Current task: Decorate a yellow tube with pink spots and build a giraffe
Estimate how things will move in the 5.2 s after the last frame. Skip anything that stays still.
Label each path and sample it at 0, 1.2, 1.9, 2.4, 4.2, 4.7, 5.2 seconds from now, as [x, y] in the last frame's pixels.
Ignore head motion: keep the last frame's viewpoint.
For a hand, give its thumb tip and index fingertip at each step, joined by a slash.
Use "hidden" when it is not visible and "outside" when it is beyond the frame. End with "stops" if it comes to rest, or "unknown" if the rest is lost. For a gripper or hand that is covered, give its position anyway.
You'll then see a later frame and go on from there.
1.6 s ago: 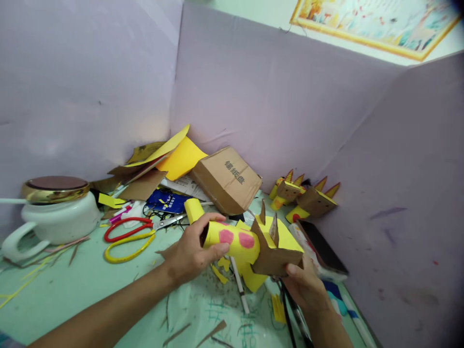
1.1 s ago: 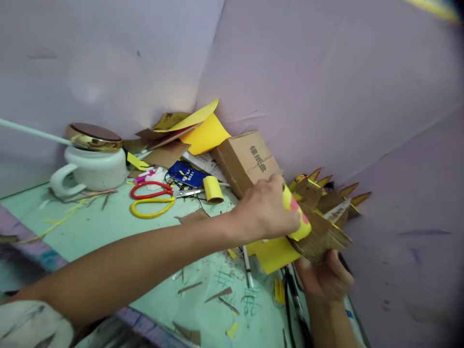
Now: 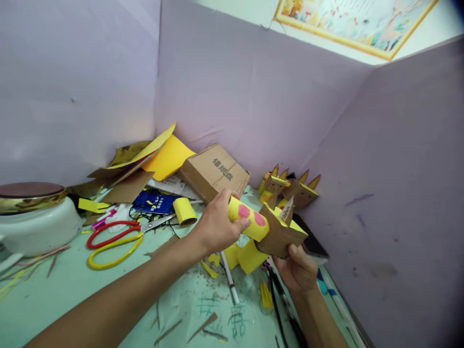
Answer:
yellow tube with pink spots: [248, 218] [198, 217] [199, 238] stops
cardboard giraffe head with yellow neck: [280, 233] [288, 200] [273, 193] [276, 193] stops
left hand: [248, 219]/[240, 202] [204, 218]/[193, 205] [204, 236]/[193, 222] [202, 238]/[193, 225] [195, 238]/[198, 224] unknown
right hand: [290, 242]/[281, 219] [288, 208]/[302, 191] [267, 197]/[284, 187] [269, 198]/[292, 191] [285, 276]/[286, 281] [256, 239]/[266, 245] unknown

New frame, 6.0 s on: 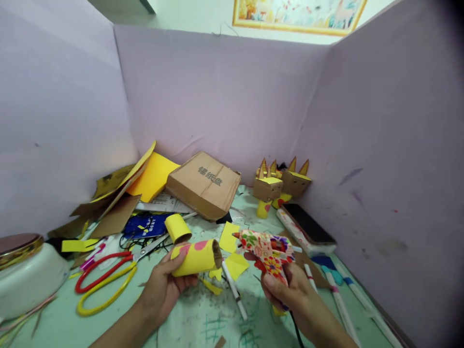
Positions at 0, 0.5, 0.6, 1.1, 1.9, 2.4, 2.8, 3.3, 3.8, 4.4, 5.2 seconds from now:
yellow tube with pink spots: [196, 257] [195, 269] [195, 270] [196, 270] [197, 273] [197, 273] [197, 273] [197, 272] [197, 271] [206, 261] [221, 270]
floral patterned glue gun: [267, 250] [256, 270] [254, 275] [249, 290] [251, 287] [251, 280] [251, 278] [252, 276] [249, 285] [273, 246] [267, 241]
left hand: [191, 253]/[191, 243] [185, 246]/[193, 250] [185, 245]/[192, 252] [187, 247]/[194, 253] [189, 247]/[195, 253] [190, 249]/[195, 254] [189, 249]/[194, 253] [188, 247]/[194, 252] [189, 248]/[195, 252] [197, 272]/[193, 253] [217, 289]/[207, 265]

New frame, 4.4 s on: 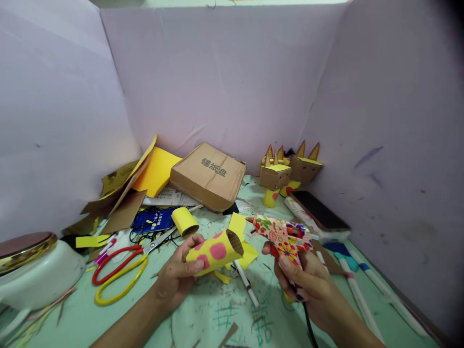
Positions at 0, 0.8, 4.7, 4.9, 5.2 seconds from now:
yellow tube with pink spots: [215, 252] [230, 260] [225, 248] stops
floral patterned glue gun: [283, 235] [276, 230] hidden hidden [293, 231]
crumpled white tissue: [123, 240] [123, 240] [294, 289] [272, 265] [119, 216]
left hand: [205, 263]/[200, 245] [227, 279]/[216, 256] [303, 279]/[300, 304] [260, 245]/[262, 262] [115, 220]/[112, 211]
right hand: [278, 254]/[269, 258] [267, 242]/[257, 233] unknown

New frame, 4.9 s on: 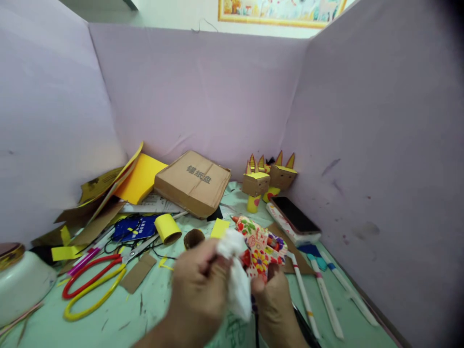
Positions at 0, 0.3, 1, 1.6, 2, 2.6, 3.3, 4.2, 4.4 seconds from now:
yellow tube with pink spots: [194, 241] [194, 241] [160, 284] [214, 257] [221, 261] [212, 257] [204, 254] [220, 256] [220, 257]
floral patterned glue gun: hidden [262, 235] [254, 239] [255, 241] [255, 242] [250, 245] [263, 225] [257, 237] [259, 235]
crumpled white tissue: [235, 267] [96, 225] [83, 229] stops
left hand: [224, 248]/[227, 264] [91, 230]/[89, 220] [164, 297]/[182, 276] [208, 248]/[219, 252] [216, 254]/[220, 259] [228, 278]/[219, 252] [219, 273]/[217, 245] [230, 278]/[222, 249] [232, 281]/[228, 245]

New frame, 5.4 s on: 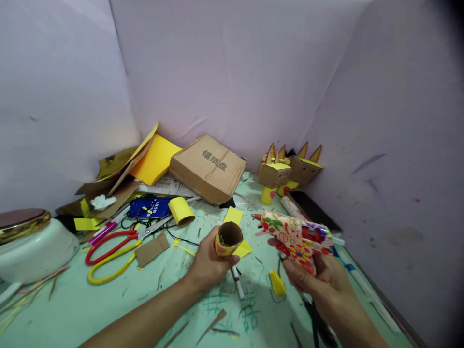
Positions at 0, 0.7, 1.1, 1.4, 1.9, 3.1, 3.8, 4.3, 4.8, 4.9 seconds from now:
yellow tube with pink spots: [228, 240] [225, 238] [226, 236] [227, 238] [227, 239] [226, 238] [231, 247] stops
floral patterned glue gun: [296, 237] [286, 252] [279, 260] [275, 263] [275, 264] [280, 257] stops
left hand: [240, 258]/[232, 240] [232, 252]/[229, 233] [225, 244]/[223, 227] [226, 245]/[223, 229] [226, 242]/[222, 229] [225, 244]/[223, 229] [229, 251]/[230, 236] [234, 250]/[229, 236] [228, 250]/[228, 236] [229, 249]/[228, 236]
right hand: [281, 259]/[284, 265] [279, 275]/[271, 263] [273, 285]/[263, 265] [270, 279]/[262, 253] [269, 279]/[257, 256] [276, 271]/[266, 262] [281, 275]/[270, 235] [277, 273]/[264, 234] [279, 269]/[267, 235] [279, 269]/[268, 236]

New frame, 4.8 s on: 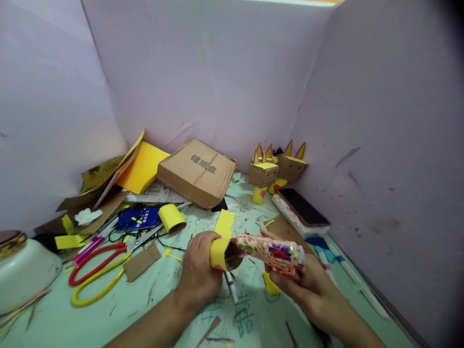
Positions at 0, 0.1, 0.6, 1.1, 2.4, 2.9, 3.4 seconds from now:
right hand: [268, 269]/[257, 236] [268, 270]/[257, 236] [270, 264]/[258, 242] [270, 266]/[265, 264] [267, 268]/[261, 270] [268, 270]/[257, 263] [267, 274]/[252, 254]

